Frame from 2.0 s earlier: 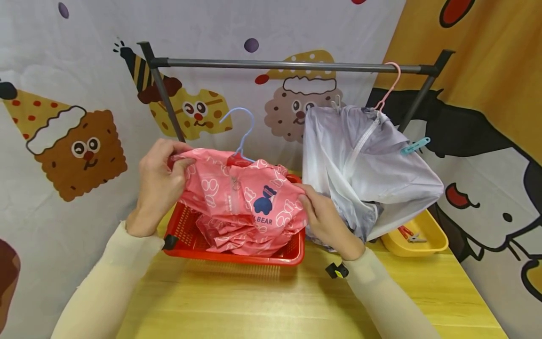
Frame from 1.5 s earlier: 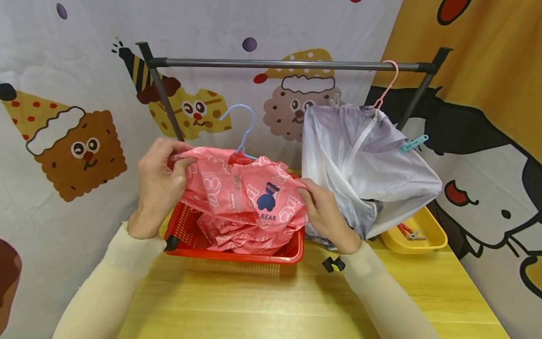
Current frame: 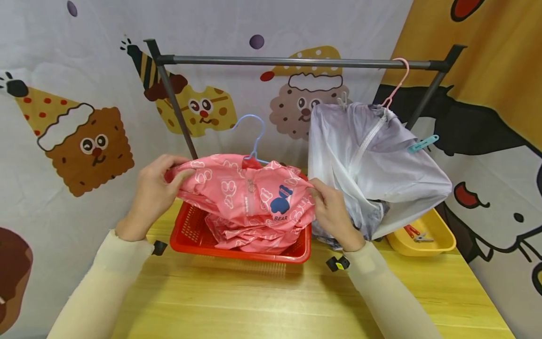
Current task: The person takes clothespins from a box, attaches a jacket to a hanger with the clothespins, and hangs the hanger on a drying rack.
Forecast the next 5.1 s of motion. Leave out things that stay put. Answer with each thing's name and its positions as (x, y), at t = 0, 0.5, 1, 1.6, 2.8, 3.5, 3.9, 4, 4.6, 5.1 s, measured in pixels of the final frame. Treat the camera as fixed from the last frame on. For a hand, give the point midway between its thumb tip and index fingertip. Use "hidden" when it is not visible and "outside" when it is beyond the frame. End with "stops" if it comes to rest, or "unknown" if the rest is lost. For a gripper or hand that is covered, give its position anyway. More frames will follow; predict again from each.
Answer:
left hand: (192, 168) (191, 173) (197, 178) (196, 175) (192, 176) stops
right hand: (307, 189) (310, 188) (313, 190) (313, 191) (395, 205) (446, 214) (425, 221) (421, 223) (412, 224) (412, 228)

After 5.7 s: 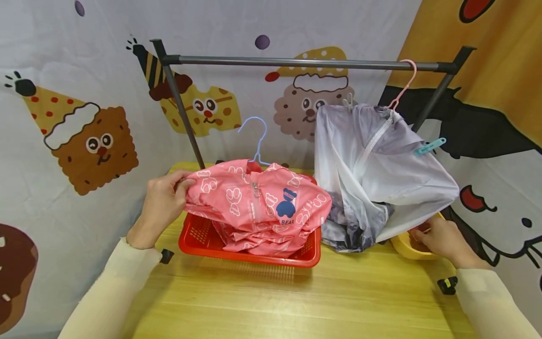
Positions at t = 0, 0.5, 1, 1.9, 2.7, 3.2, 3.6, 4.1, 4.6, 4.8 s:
red clothespin: (423, 229) (432, 227) (442, 222) (457, 203) (457, 200) (434, 201) (405, 204) (385, 206) (375, 208) (372, 209)
right hand: (419, 230) (427, 228) (435, 221) (460, 203) (462, 201) (442, 202) (411, 204) (389, 208) (380, 210) (378, 210)

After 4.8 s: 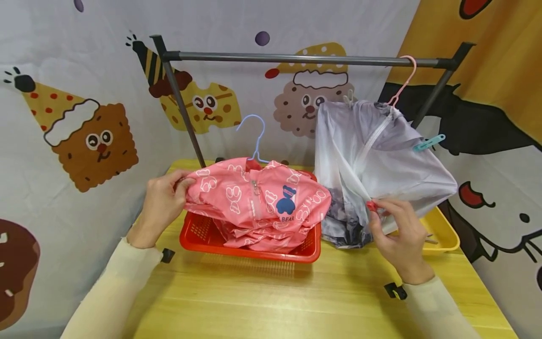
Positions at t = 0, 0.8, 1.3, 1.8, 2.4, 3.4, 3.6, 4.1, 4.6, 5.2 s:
red clothespin: (372, 205) (351, 208) (345, 207) (338, 206) (330, 207) (312, 194) (312, 193) (307, 190) (303, 182) (295, 174)
right hand: (377, 207) (357, 210) (352, 210) (344, 209) (335, 210) (319, 194) (320, 193) (316, 192) (309, 183) (300, 175)

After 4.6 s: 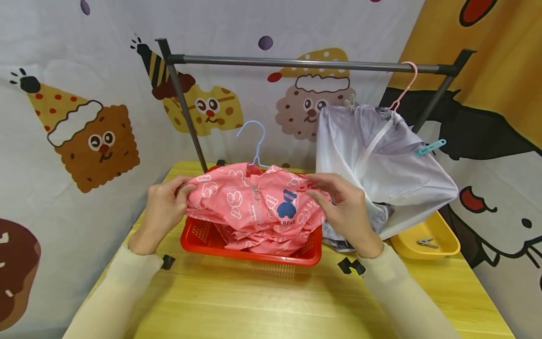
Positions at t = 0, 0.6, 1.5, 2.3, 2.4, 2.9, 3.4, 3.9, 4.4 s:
light blue hanger: (257, 156) (258, 156) (258, 155) (265, 130) (265, 129) (266, 124) (267, 124) (270, 131) (269, 143)
red clothespin: (304, 186) (296, 177) (279, 160) (255, 158) (254, 158) (240, 154) (224, 160) (222, 163) (220, 166)
right hand: (311, 187) (302, 178) (277, 160) (254, 157) (253, 158) (236, 157) (218, 158) (212, 158) (210, 163)

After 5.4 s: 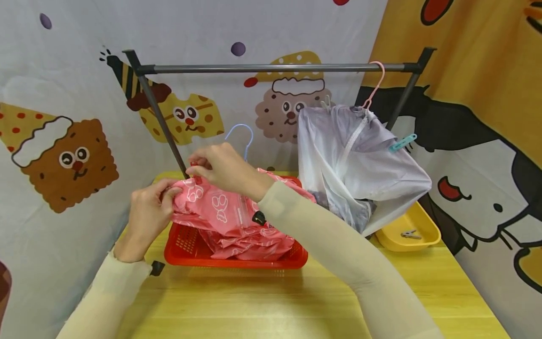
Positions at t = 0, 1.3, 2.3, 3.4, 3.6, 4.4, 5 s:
right hand: (187, 168) (235, 187) (285, 196) (321, 189) (330, 185) (379, 168) (414, 158)

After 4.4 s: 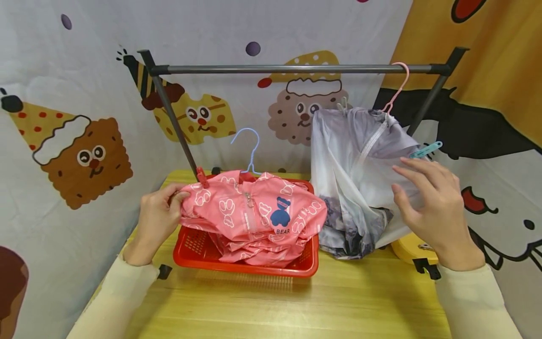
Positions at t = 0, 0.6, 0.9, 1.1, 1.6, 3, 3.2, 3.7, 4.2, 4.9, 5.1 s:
right hand: (398, 177) (438, 168) (449, 168) (451, 169) (460, 173) (429, 236) (427, 241) (427, 248) (427, 247) (425, 242) (425, 240)

